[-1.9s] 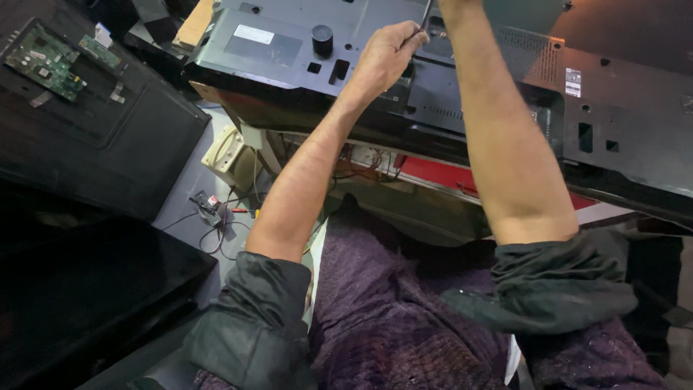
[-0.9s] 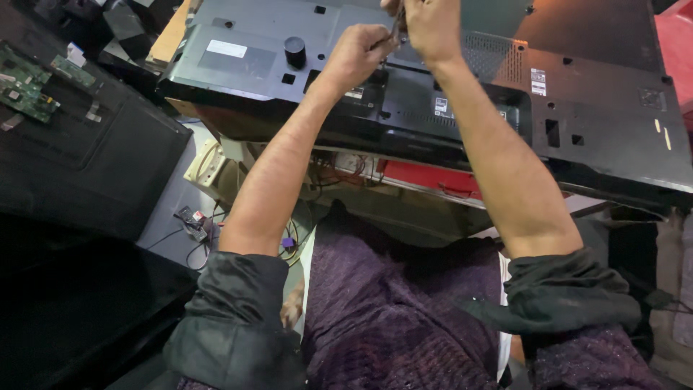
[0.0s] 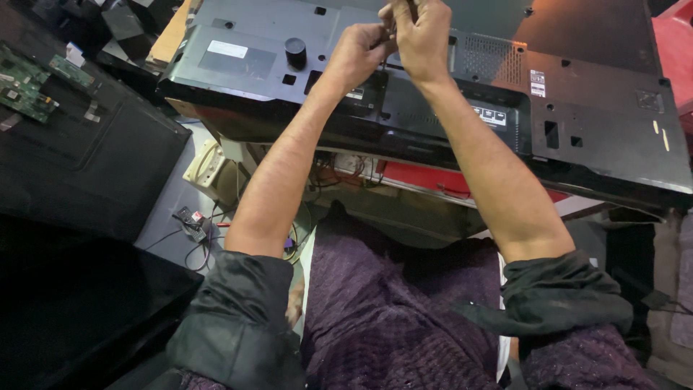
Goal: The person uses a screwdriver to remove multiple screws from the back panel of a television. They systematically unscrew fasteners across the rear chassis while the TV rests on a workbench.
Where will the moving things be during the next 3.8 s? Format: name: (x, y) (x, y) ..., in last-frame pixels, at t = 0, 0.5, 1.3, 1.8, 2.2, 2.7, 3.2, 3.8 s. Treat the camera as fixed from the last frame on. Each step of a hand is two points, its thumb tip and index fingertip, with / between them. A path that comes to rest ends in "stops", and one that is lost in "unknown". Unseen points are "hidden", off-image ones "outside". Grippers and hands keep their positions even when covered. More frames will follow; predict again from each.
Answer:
orange-handled screwdriver: (398, 15) (400, 16) (403, 18) (405, 12) (386, 12) (360, 11) (308, 19) (288, 5)
left hand: (398, 41)/(398, 38) (396, 57)/(386, 50) (392, 66)/(382, 59) (388, 61)/(377, 56) (345, 15)/(344, 28) outside/(256, 35) (222, 9)/(246, 34) (291, 56)/(291, 54)
right hand: outside/(387, 13) outside/(389, 15) outside outside unknown

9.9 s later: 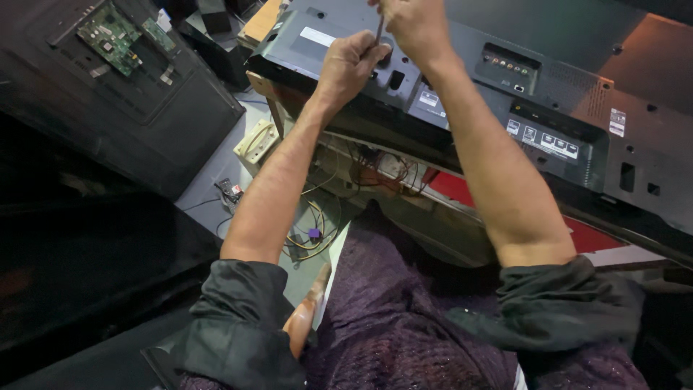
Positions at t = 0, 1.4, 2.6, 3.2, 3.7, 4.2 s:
orange-handled screwdriver: (382, 15) (394, 21) (398, 19) (391, 21) stops
left hand: (390, 46)/(375, 56) (385, 53)/(387, 50) (388, 55)/(388, 44) (388, 60)/(381, 56) (385, 61)/(388, 46) (386, 59)/(387, 49)
right hand: outside (384, 7)/(380, 17) (383, 10)/(380, 10) (378, 12)/(382, 19) (375, 11)/(378, 26) (378, 14)/(379, 26)

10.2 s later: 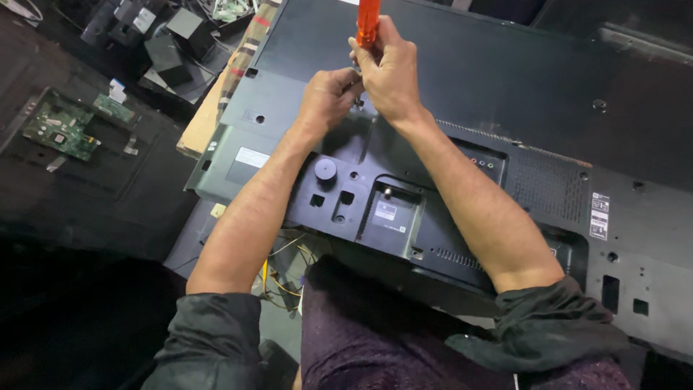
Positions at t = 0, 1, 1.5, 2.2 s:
right hand: (353, 41)/(360, 32) (344, 47)/(356, 41) (341, 42)/(361, 31) outside/(376, 11)

